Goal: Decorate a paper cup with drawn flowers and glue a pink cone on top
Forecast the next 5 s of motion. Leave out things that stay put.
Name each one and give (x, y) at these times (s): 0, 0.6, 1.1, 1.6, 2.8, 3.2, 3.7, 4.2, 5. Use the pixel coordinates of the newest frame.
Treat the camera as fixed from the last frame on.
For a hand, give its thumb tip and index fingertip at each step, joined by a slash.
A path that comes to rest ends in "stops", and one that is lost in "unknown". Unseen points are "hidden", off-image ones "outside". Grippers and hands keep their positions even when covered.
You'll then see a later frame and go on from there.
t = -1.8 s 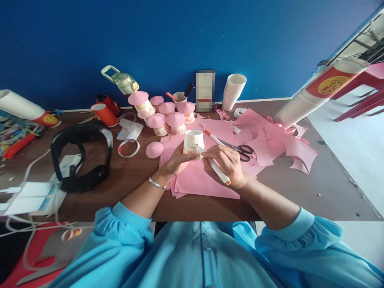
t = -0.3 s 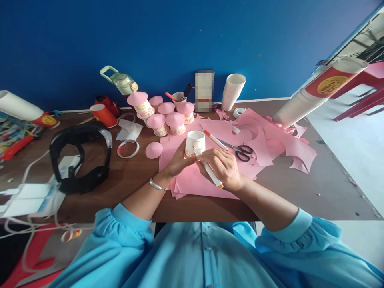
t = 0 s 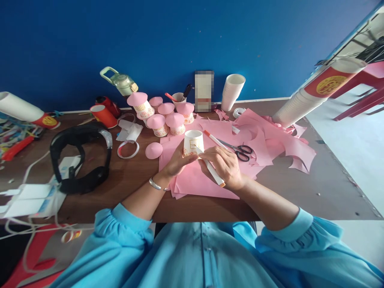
white marker with orange end: (213, 171) (217, 167) (218, 165) (218, 165) (223, 160) (220, 148) (213, 149) (218, 138) (217, 137)
left hand: (199, 155)/(197, 144) (198, 154)/(198, 148) (197, 155)/(198, 148) (196, 154)/(198, 146) (185, 151)/(195, 143) (187, 147)/(194, 140) (181, 136)/(196, 135) (200, 153)/(188, 129) (194, 151)/(189, 135)
right hand: (203, 157)/(199, 158) (205, 155)/(202, 155) (207, 152)/(204, 153) (207, 152)/(204, 153) (211, 150)/(207, 145) (205, 148)/(205, 141) (202, 150)/(201, 144) (217, 146)/(207, 134) (217, 143)/(207, 131)

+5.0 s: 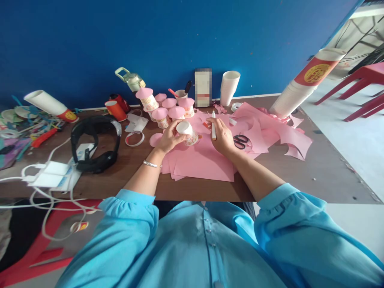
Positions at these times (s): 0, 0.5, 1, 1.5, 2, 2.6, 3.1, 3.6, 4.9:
white paper cup with drawn flowers: (187, 132) (184, 139) (184, 139) (187, 138) (196, 148) stops
white marker with orange end: (214, 126) (205, 134) (207, 134) (210, 131) (214, 127) (217, 120) (212, 129) (210, 127) (210, 127)
left hand: (191, 136)/(188, 124) (189, 142)/(187, 128) (189, 143)/(188, 131) (194, 145)/(193, 130) (196, 159)/(200, 139) (206, 136)/(204, 135) (201, 125)/(197, 125) (201, 124)/(198, 126) (197, 115)/(196, 113)
right hand: (214, 133)/(205, 121) (198, 138)/(198, 131) (204, 134)/(201, 132) (210, 133)/(203, 127) (217, 129)/(208, 121) (218, 127)/(207, 119) (211, 126)/(209, 124) (210, 127)/(207, 127) (211, 128)/(206, 128)

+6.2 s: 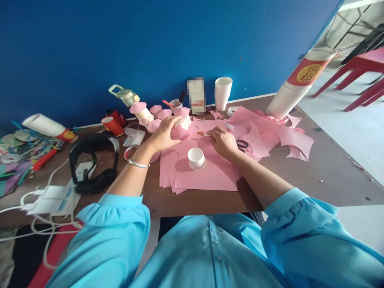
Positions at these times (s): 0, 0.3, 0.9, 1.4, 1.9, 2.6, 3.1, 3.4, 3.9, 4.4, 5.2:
left hand: (180, 140)/(183, 118) (166, 124)/(188, 122) (181, 135)/(177, 131) (178, 133)/(172, 132) (170, 138)/(171, 133) (157, 143)/(153, 140) (159, 145)/(160, 141) (169, 154)/(171, 151) (154, 143)/(155, 137) (159, 147)/(161, 141) (179, 156)/(178, 152)
right hand: (209, 135)/(206, 135) (209, 135)/(206, 136) (210, 136)/(206, 135) (209, 137)/(204, 136) (208, 138)/(204, 137) (208, 138)/(204, 137) (209, 136)/(204, 135) (213, 137)/(208, 136) (215, 136)/(210, 135) (216, 135)/(211, 135) (221, 129)/(218, 128)

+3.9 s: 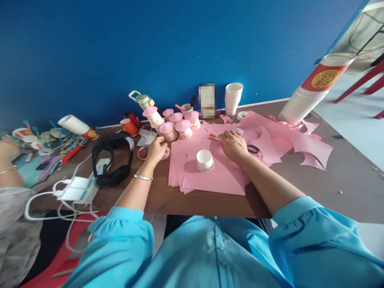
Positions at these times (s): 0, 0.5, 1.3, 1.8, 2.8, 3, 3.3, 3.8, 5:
white paper cup with drawn flowers: (205, 161) (205, 161) (205, 161) (205, 161) (205, 161) (205, 161) (205, 161) (205, 161) (199, 150)
white and blue glue tube: hidden hidden hidden hidden (209, 138) (211, 139) (214, 143) (215, 143) (238, 122)
left hand: (165, 144)/(166, 138) (169, 148)/(171, 142) (188, 157)/(187, 154) (187, 158)/(187, 156) (197, 140)/(197, 134) (202, 144)/(202, 140) (203, 148)/(204, 146) (203, 149)/(205, 149) (203, 156)/(202, 145)
right hand: (223, 140)/(219, 139) (225, 138)/(220, 138) (230, 133)/(227, 132) (236, 141)/(235, 139) (217, 133)/(218, 135) (219, 137)/(218, 137) (214, 140)/(210, 142) (214, 140)/(210, 144) (243, 127)/(238, 122)

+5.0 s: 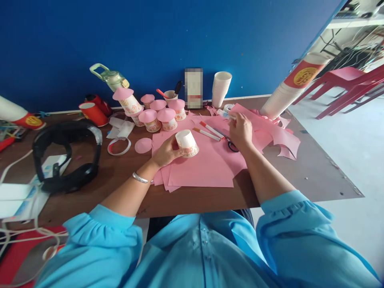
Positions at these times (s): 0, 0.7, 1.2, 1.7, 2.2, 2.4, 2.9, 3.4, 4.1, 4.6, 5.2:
white paper cup with drawn flowers: (187, 143) (187, 151) stops
white and blue glue tube: (226, 114) (196, 135) (195, 137) (205, 127) (204, 125) (199, 127) (194, 134) (194, 132) (195, 136) (194, 137) (212, 127)
left hand: (192, 150)/(189, 138) (187, 133)/(187, 128) (189, 138)/(187, 133) (179, 131)/(177, 129) (183, 132)/(183, 129) (187, 133)/(185, 125) (189, 138)/(188, 130) (189, 138)/(188, 129) (191, 141)/(190, 132) (192, 141)/(191, 134) (189, 163)/(186, 122)
right hand: (230, 120)/(226, 115) (195, 136)/(194, 133) (194, 139)/(194, 134) (206, 128)/(206, 127) (208, 127)/(204, 127) (202, 133)/(203, 128) (200, 136)/(195, 133) (202, 136)/(202, 140) (205, 133)/(205, 144) (205, 131)/(207, 147) (214, 124)/(217, 128)

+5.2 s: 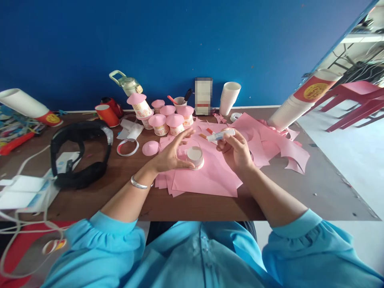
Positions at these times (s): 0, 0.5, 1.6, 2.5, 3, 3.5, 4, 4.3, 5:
white paper cup with drawn flowers: (194, 158) (194, 155) (196, 157) (198, 159) (194, 153) (191, 150) (191, 148) stops
white and blue glue tube: (220, 135) (219, 141) (218, 143) (219, 139) (219, 143) (217, 145) (214, 149) (216, 148) (211, 152)
left hand: (195, 169)/(195, 128) (203, 167)/(199, 148) (202, 161)/(199, 148) (204, 164)/(201, 152) (202, 157)/(196, 146) (199, 154)/(193, 143) (197, 152)/(191, 142) (197, 151)/(190, 140) (193, 150)/(190, 140)
right hand: (223, 133)/(224, 136) (217, 140)/(220, 139) (215, 145)/(218, 143) (217, 142)/(220, 140) (213, 146)/(217, 142) (211, 148)/(215, 144) (210, 151)/(213, 147) (212, 150)/(214, 146) (207, 155)/(209, 150)

